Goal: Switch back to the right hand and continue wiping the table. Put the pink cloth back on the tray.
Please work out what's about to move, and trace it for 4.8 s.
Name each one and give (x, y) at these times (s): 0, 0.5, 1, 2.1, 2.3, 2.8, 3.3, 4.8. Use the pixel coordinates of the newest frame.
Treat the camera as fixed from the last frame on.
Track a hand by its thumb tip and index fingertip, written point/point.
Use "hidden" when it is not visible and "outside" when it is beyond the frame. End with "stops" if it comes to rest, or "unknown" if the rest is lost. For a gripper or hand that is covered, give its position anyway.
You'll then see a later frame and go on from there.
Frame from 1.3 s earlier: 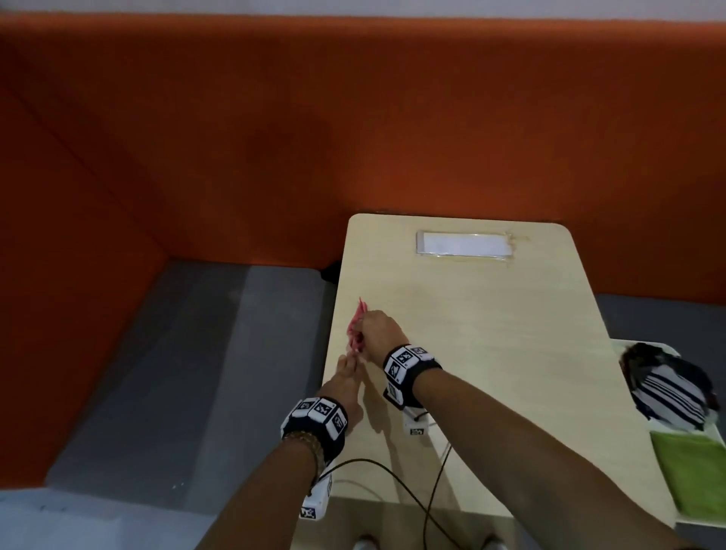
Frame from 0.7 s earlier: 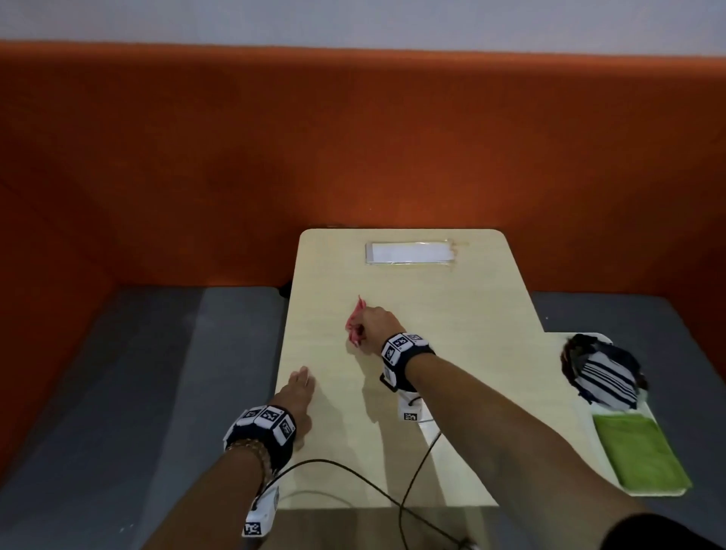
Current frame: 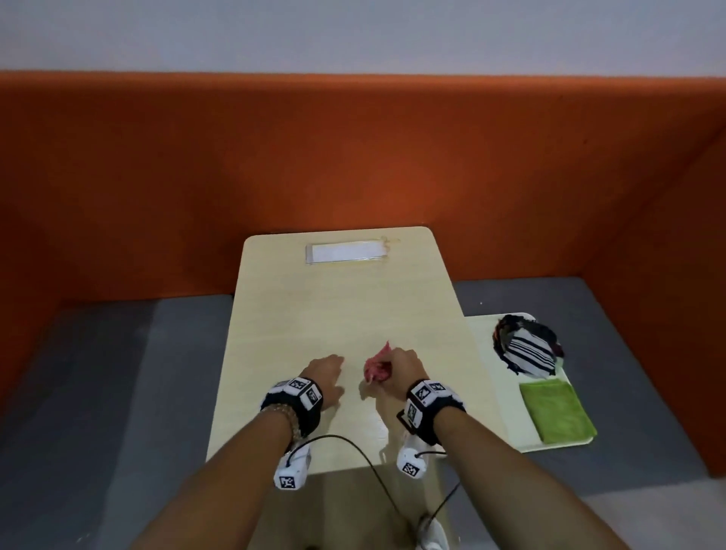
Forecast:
pink cloth: (377, 365) (382, 340) (348, 331) (385, 321) (415, 329) (485, 347) (448, 324) (424, 325)
left hand: (343, 386)/(338, 353) (388, 349)/(377, 330) (328, 348)/(337, 319) (342, 299)/(346, 273) (414, 329)/(400, 308) (440, 355)/(444, 347) (426, 317)/(434, 311) (430, 290)/(438, 288)
right hand: (375, 383)/(371, 372) (370, 365)/(368, 340) (365, 335)/(366, 317) (398, 283)/(397, 303) (427, 284)/(426, 302) (515, 311)/(505, 322) (455, 287)/(468, 281) (431, 326)/(434, 315)

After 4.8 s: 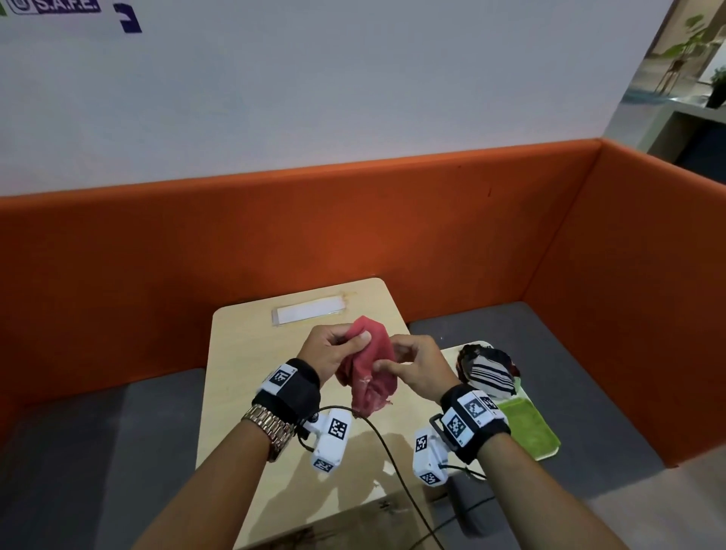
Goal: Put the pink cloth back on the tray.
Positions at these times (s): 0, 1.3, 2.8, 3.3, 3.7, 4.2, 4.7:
pink cloth: (368, 364) (389, 354) (511, 382) (507, 412) (489, 430) (484, 436) (480, 434)
left hand: (367, 334)/(373, 332) (377, 351)/(372, 339) (487, 389)/(488, 380) (491, 436)/(504, 419) unknown
right hand: (373, 364)/(376, 354) (411, 335)/(409, 328) (530, 374)/(532, 360) (523, 400)/(516, 389) (503, 418)/(491, 407) (494, 423)/(484, 414) (489, 418)/(488, 406)

